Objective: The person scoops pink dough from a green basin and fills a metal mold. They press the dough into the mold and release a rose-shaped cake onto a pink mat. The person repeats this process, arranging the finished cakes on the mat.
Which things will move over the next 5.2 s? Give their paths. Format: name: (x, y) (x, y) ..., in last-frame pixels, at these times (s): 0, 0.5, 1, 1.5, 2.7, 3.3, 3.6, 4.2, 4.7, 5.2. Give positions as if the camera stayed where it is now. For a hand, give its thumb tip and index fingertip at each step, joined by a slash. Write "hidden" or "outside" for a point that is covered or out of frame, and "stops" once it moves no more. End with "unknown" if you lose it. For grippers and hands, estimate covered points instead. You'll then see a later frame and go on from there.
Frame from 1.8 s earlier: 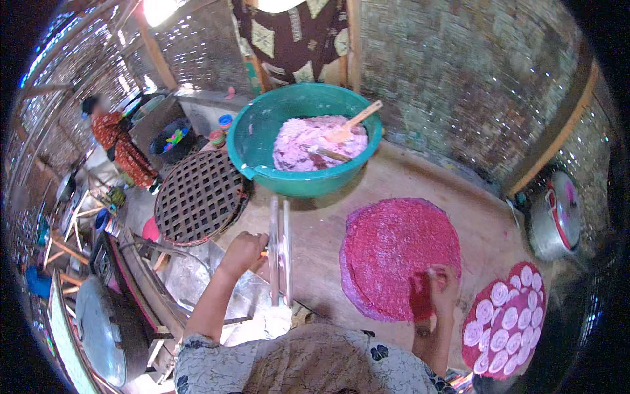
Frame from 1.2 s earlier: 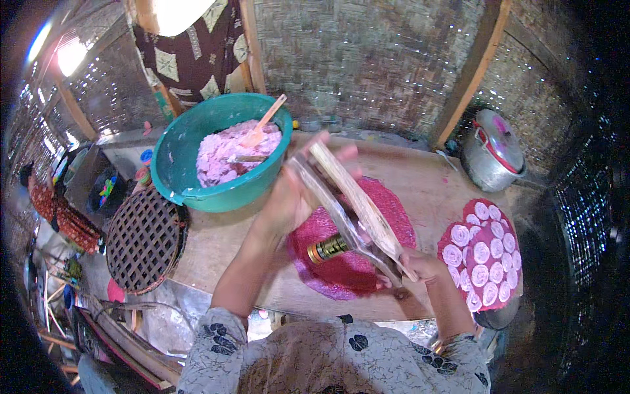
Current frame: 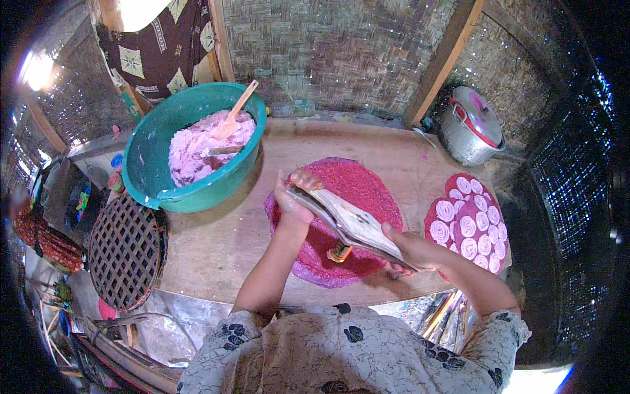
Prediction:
wooden-handled mold with metal tube: (345, 242) (352, 245) (346, 232) (366, 220) (360, 223) (397, 224) (398, 226) (378, 225) (315, 231) (205, 249)
wooden plunger with white piston: (356, 223) (364, 225) (357, 214) (385, 209) (376, 218) (411, 223) (412, 225) (389, 229) (332, 228) (219, 239)
left hand: (278, 168)/(291, 181) (286, 169)/(297, 185) (290, 149)/(303, 162) (340, 203)/(347, 210) (309, 239)/(310, 238) (324, 253)/(321, 247) (329, 256)/(327, 249) (364, 222)/(374, 211) (291, 243)/(303, 224) (182, 275)/(188, 259)
right hand: (384, 227)/(381, 261) (392, 229)/(398, 262) (382, 226)/(386, 254) (409, 225)/(403, 253) (397, 235)/(377, 258) (421, 244)/(396, 261) (420, 245)/(398, 261) (382, 252)/(380, 266) (333, 249)/(336, 266) (242, 256)/(248, 278)

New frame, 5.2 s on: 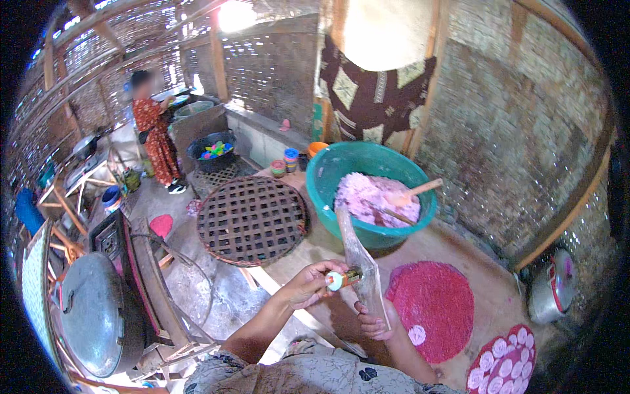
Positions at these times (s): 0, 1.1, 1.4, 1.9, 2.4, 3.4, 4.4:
wooden-handled mold with metal tube: (356, 273) (328, 214) (342, 213) (300, 229) (315, 262) (353, 155) (243, 154)
wooden plunger with white piston: (373, 273) (344, 212) (358, 212) (308, 212) (330, 263) (422, 174) (283, 213)
pink dough rosette: (416, 335) (416, 335) (416, 335) (416, 335) (416, 335) (416, 335) (428, 317)
left hand: (330, 278)/(340, 270) (230, 214)/(230, 203) (207, 217)/(204, 217) (308, 241)/(309, 220) (344, 274)/(352, 267) (361, 156)/(360, 131) (245, 147)/(256, 155)
right hand: (372, 294)/(368, 310) (346, 236)/(338, 252) (358, 232)/(349, 249) (339, 233)/(335, 263) (350, 232)/(358, 228) (472, 190)/(462, 189) (428, 320)/(433, 315)

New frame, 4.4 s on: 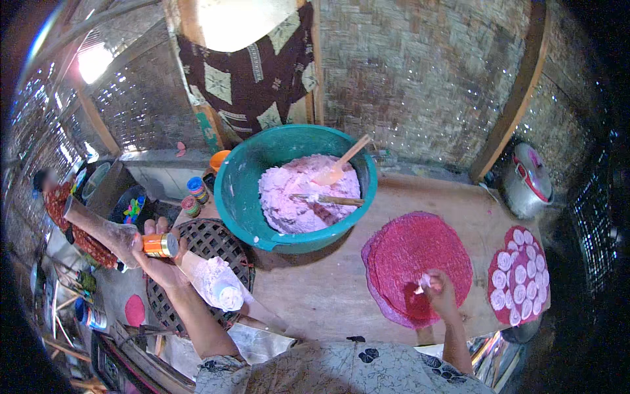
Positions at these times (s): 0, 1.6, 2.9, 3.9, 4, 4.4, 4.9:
wooden-handled mold with metal tube: (136, 244) (194, 116) (170, 114) (251, 144) (263, 138) (246, 141) (269, 140)
wooden plunger with white piston: (215, 280) (240, 186) hidden (181, 167) (185, 169) (175, 186) (179, 181)
wooden-handled knife: (329, 199) (347, 156) (328, 184) (338, 123) (322, 117) (304, 149) (298, 131)
left hand: (133, 236)/(149, 234) (196, 104)/(211, 111) (186, 115)/(175, 103) (267, 146)/(250, 128) (272, 144)/(255, 123) (255, 144)/(249, 130) (267, 146)/(249, 131)
right hand: (425, 283)/(427, 274) (372, 156)/(362, 152) (345, 188)/(344, 184) (359, 133)/(355, 125) (345, 126)/(343, 113) (346, 166)/(336, 147) (330, 145)/(326, 136)

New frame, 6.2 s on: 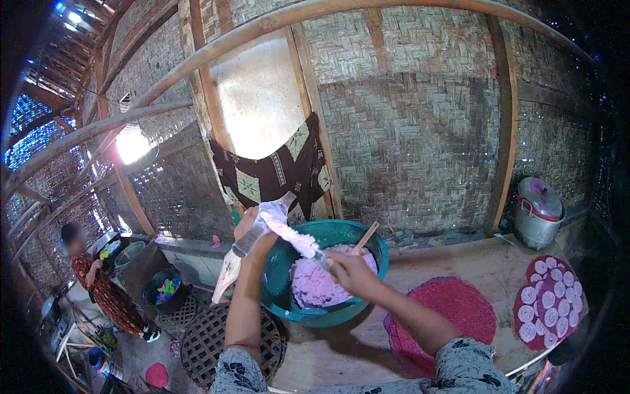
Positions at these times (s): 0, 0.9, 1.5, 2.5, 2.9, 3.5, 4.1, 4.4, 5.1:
wooden-handled mold with metal tube: (268, 218) (190, 237) (361, 321) (490, 342) (542, 312) (500, 326) (461, 337) (454, 338) (459, 330)
wooden plunger with white piston: (230, 268) (271, 291) (436, 291) (531, 324) (572, 307) (533, 313) (487, 314) (472, 315) (477, 310)
wooden-handled knife: (313, 252) (362, 273) stops
left hand: (276, 218)/(267, 215) (200, 227)/(208, 229) (375, 326)/(371, 311) (452, 352)/(453, 335) (433, 352)/(430, 331) (505, 286)/(503, 247) (438, 272)/(458, 270) (413, 286)/(433, 282) (414, 277)/(431, 272)
right hand: (332, 260)/(323, 252) (313, 276)/(295, 289) (439, 302)/(428, 285) (534, 337)/(500, 345) (567, 336)/(541, 325) unknown

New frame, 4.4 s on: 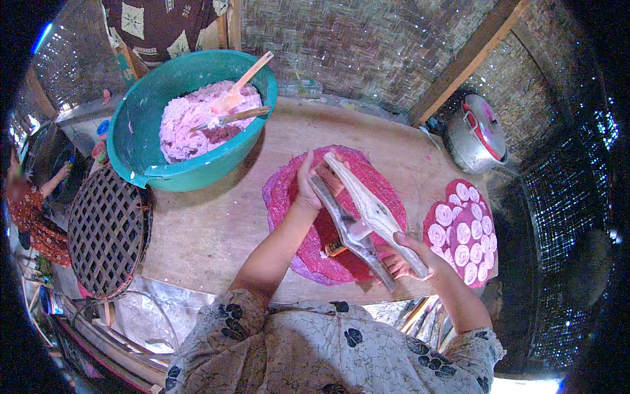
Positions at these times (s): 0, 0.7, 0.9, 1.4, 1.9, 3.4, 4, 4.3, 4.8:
wooden-handled mold with metal tube: (349, 236) (358, 231) (345, 232) (370, 219) (361, 218) (387, 251) (373, 249) (382, 247) (379, 242)
wooden plunger with white piston: (377, 214) (388, 212) (374, 214) (400, 206) (390, 207) (429, 247) (395, 236) (406, 232) (403, 229)
left hand: (305, 148)/(332, 150) (307, 135)/(332, 135) (296, 135)/(322, 138) (333, 121)/(367, 131) (322, 198)/(330, 214) (333, 169)/(356, 159) (349, 164)/(369, 173) (350, 154)/(368, 163) (349, 144)/(370, 156)
right hand: (397, 235)/(372, 255) (410, 238)/(390, 249) (403, 244)/(379, 258) (418, 238)/(396, 245) (408, 245)/(385, 245) (441, 291)/(402, 271) (416, 250)/(391, 268) (425, 247)/(400, 264) (425, 251)/(401, 270)

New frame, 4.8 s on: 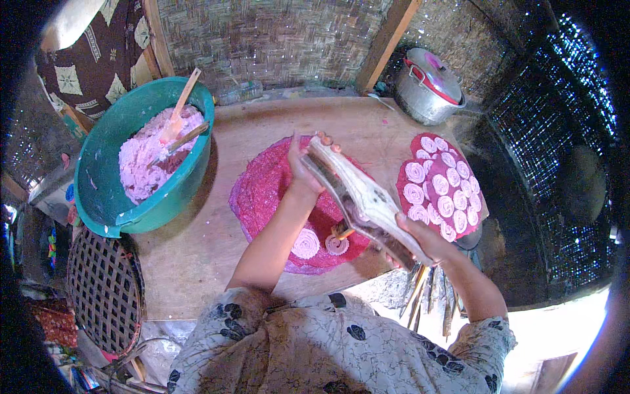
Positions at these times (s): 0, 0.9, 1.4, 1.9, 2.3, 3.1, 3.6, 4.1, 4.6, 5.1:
wooden-handled mold with metal tube: (352, 219) (351, 236) (361, 231) (391, 221) (382, 210) (380, 215) (382, 215) (378, 227) (393, 229) (405, 219)
wooden plunger with white piston: (372, 200) (371, 222) (384, 220) (413, 213) (398, 198) (390, 198) (392, 198) (386, 209) (409, 220) (422, 215)
left hand: (296, 133)/(319, 138) (309, 190)/(322, 199) (325, 240)/(329, 239) (346, 203)/(350, 182) (339, 126)/(364, 139) (334, 140)/(349, 147) (336, 144)/(349, 151) (337, 151)/(346, 162) (366, 205)/(365, 220) (373, 215)/(367, 219)
right hand: (400, 216)/(384, 240) (397, 239)/(381, 259) (406, 240)/(383, 255) (437, 236)/(407, 242) (422, 208)/(399, 229) (413, 205)/(405, 232) (413, 209)/(409, 236) (409, 220)/(401, 245) (431, 235)/(413, 250) (439, 232)/(420, 250)

